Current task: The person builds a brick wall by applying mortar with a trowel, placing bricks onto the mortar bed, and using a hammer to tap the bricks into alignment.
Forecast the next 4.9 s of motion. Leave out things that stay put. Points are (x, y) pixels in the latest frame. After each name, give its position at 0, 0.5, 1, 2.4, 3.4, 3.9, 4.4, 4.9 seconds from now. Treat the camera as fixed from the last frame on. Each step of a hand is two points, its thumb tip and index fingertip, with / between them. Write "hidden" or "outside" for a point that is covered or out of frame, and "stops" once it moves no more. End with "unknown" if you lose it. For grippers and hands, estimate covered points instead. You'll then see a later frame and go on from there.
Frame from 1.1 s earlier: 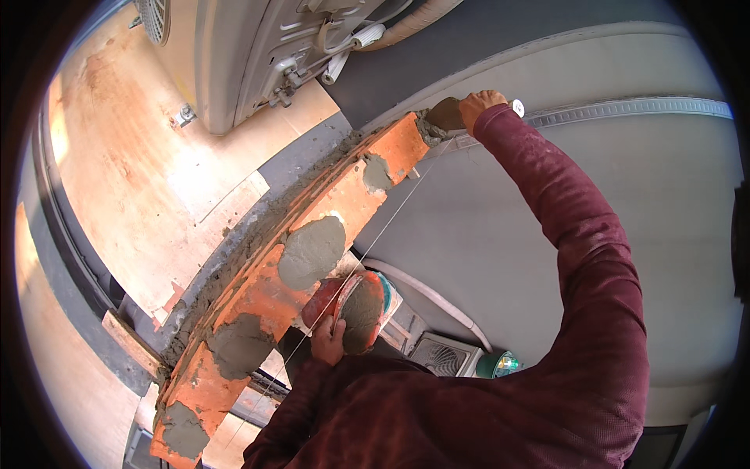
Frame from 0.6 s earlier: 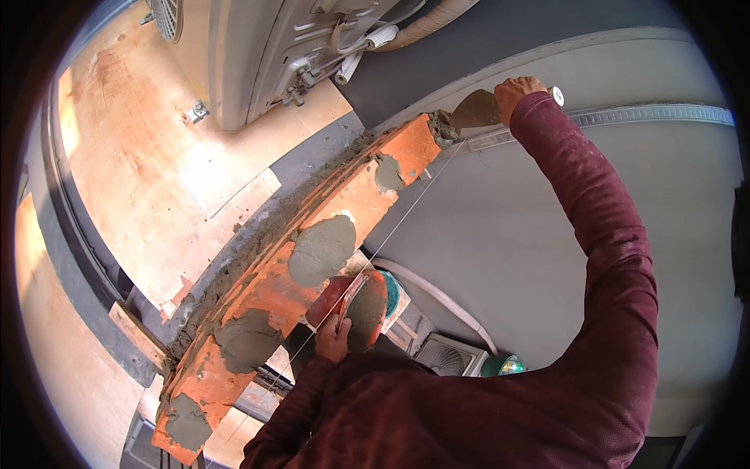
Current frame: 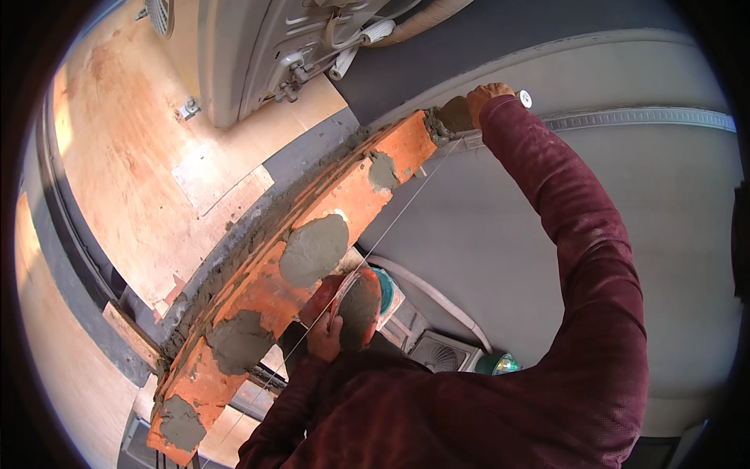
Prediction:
metal trowel with wooden handle: (459, 114) (467, 102) (507, 125) (312, 431) (347, 398) (341, 385) (362, 397) (352, 331)
orange mortar bucket: (348, 308) (345, 309) (341, 309) (329, 453) (337, 430) (351, 411) (352, 429) (348, 420)
left hand: (339, 318)/(332, 322) (338, 321)/(329, 328) (332, 321)/(324, 330) outside (337, 460)/(345, 451) (351, 441)/(356, 432) (358, 438)/(356, 429) (370, 448)/(363, 441)
right hand: (487, 109)/(487, 106) (491, 102)/(489, 96) (536, 151)/(536, 150) (346, 415)/(338, 405) (379, 377)/(355, 380) (372, 356)/(358, 361) (386, 373)/(372, 380) (371, 316)/(367, 323)

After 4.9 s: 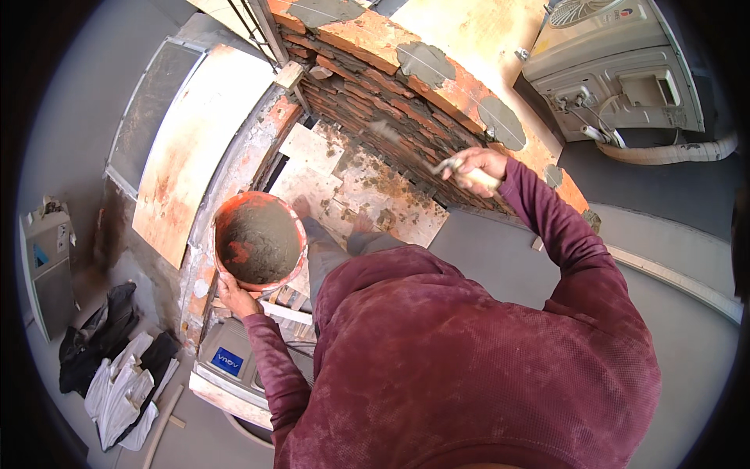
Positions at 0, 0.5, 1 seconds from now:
metal trowel with wooden handle: (441, 168) (440, 144) (456, 171)
orange mortar bucket: (259, 242) (230, 232) (251, 205)
left hand: (219, 275)/(226, 267) (192, 271)/(198, 259) (193, 243)/(200, 229)
right hand: (466, 178)/(449, 184) (438, 167)/(447, 155) (456, 188)/(464, 179)

